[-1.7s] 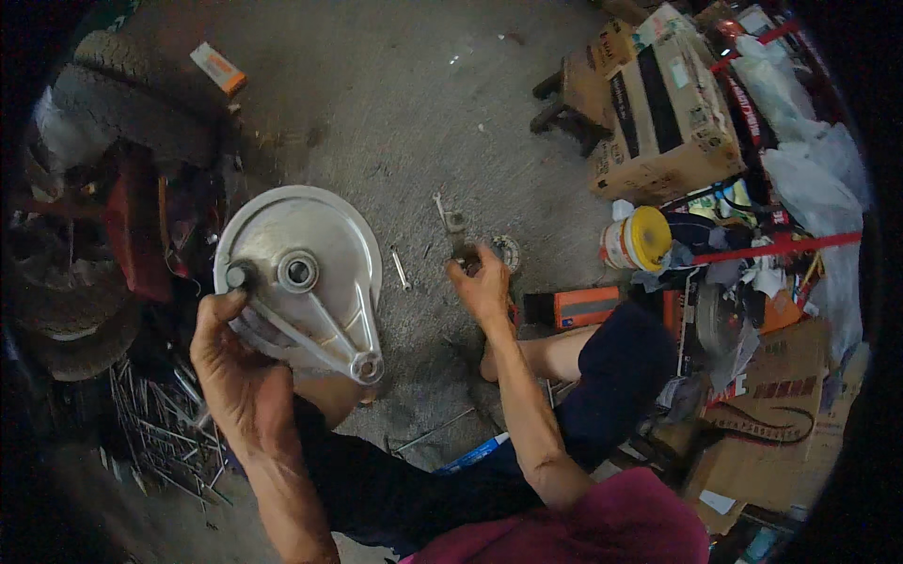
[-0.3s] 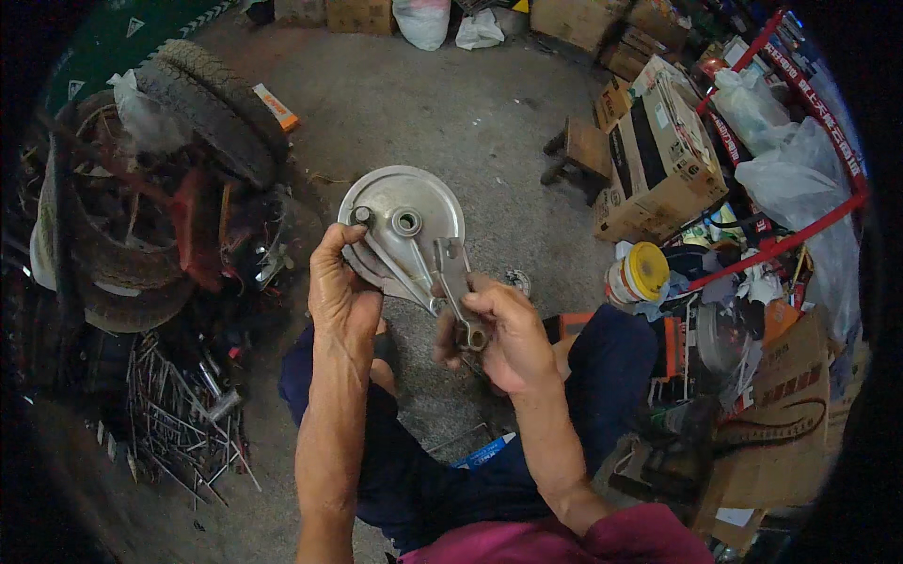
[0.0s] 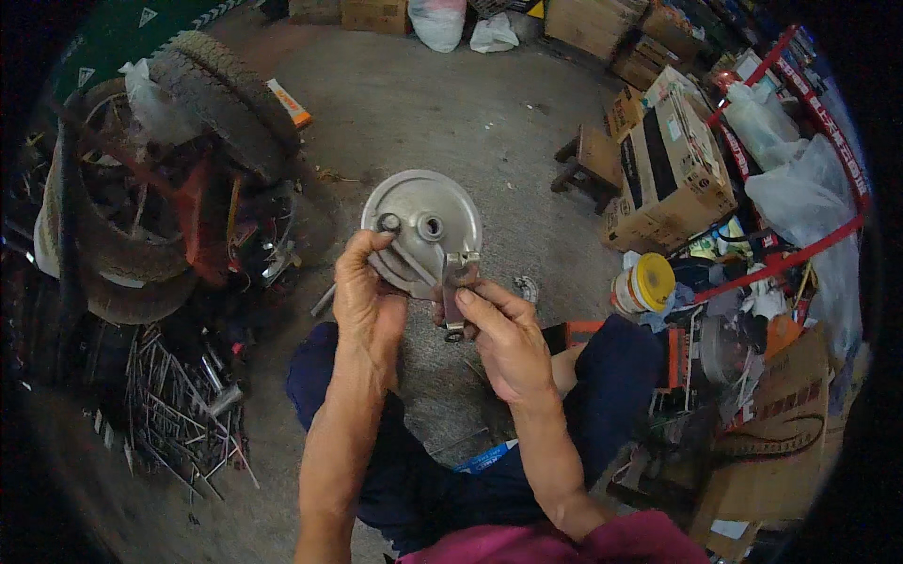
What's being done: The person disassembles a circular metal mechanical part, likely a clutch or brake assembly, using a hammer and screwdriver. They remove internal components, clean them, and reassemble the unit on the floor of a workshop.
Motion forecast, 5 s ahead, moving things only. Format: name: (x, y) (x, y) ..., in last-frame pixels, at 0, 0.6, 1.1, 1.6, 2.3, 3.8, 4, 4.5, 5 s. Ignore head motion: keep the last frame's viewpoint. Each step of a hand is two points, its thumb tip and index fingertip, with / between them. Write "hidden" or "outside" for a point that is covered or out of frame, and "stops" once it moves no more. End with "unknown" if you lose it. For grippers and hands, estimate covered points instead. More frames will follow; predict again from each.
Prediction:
round silver brake backing plate: (423, 231) (437, 214) (431, 214) (426, 238) (420, 219) stops
metal brake lever arm: (456, 293) (424, 269) (411, 275) (503, 279) (417, 253) (415, 249) (428, 245) stops
right hand: (462, 295)/(443, 286) (425, 267)/(424, 235) (415, 268)/(412, 243) (526, 263)/(497, 256) (396, 262)/(414, 231) (387, 257)/(404, 220) (390, 255)/(408, 221) (396, 261)/(408, 218) (407, 265)/(417, 218)

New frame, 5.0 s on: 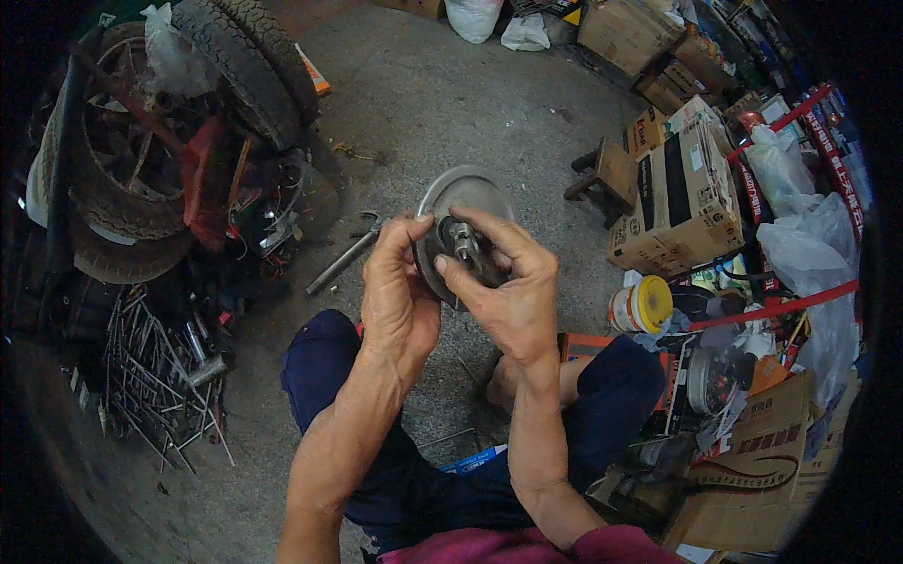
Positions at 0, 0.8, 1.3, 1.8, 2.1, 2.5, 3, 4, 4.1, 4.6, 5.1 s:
round silver brake backing plate: (464, 217) (468, 217) (468, 217) (467, 218) (468, 220) (470, 221) (469, 220) (468, 224) (469, 223) (464, 229) (469, 241)
metal brake lever arm: (471, 251) (483, 251) (479, 249) (477, 252) (475, 254) (476, 254) (479, 251) (483, 261) (481, 259) (479, 259) (567, 253)
left hand: (412, 221)/(419, 222) (426, 223)/(429, 215) (429, 225)/(430, 212) (425, 225)/(428, 213) (430, 226)/(433, 214) (428, 227)/(431, 212) (428, 226)/(432, 212) (426, 221)/(430, 224) (423, 222)/(430, 223) (413, 221)/(425, 221) (402, 213)/(426, 211)
right hand: (442, 263)/(459, 214) (451, 261)/(472, 219) (448, 262)/(472, 221) (447, 262)/(470, 219) (445, 265)/(470, 224) (447, 262)/(475, 225) (448, 262)/(475, 225) (455, 262)/(481, 222) (456, 262)/(478, 223) (460, 257)/(486, 225) (533, 247)/(535, 245)

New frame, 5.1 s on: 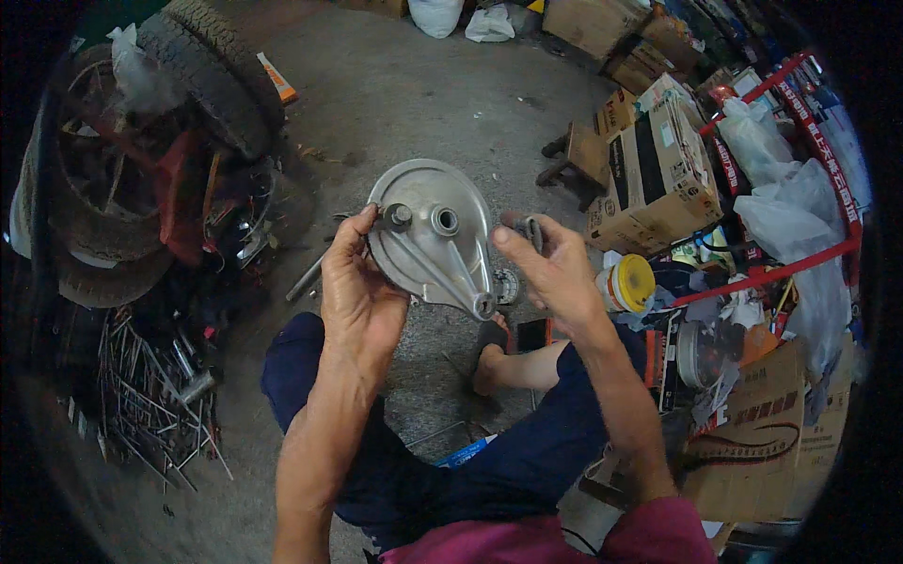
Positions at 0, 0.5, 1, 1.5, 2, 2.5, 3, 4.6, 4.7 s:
round silver brake backing plate: (432, 233) (457, 239) (484, 240) (535, 235) (571, 240) (564, 237) (506, 217) (530, 213) (532, 211)
metal brake lever arm: (533, 237) (512, 242) (521, 266) hidden hidden hidden (599, 222) (611, 221) (611, 220)
left hand: (363, 211)/(387, 206) (406, 213)/(422, 213) (501, 254)/(462, 221) (534, 279)/(486, 223) (597, 278)/(591, 235) (592, 273)/(585, 228) (501, 220)/(471, 195) (566, 249)/(548, 197) (555, 250)/(532, 196)
right hand: (496, 233)/(501, 231) (489, 231)/(490, 254) (522, 226)/(504, 258) (574, 251)/(523, 244) (595, 256)/(555, 254) (587, 226)/(550, 233) (570, 216)/(572, 215) (584, 214)/(575, 208) (579, 213)/(571, 206)

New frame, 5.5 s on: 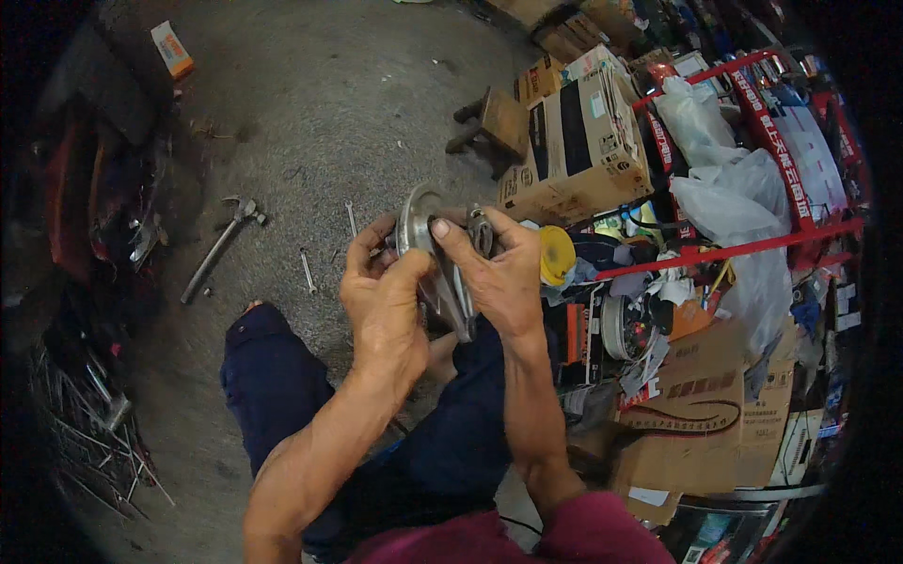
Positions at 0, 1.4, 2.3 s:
metal brake lever arm: (481, 231) (458, 257) (459, 254)
left hand: (426, 254)/(394, 221) (407, 257)/(388, 217) (411, 263)/(396, 221)
right hand: (439, 227)/(440, 220) (434, 266)/(438, 214) (440, 269)/(444, 217)

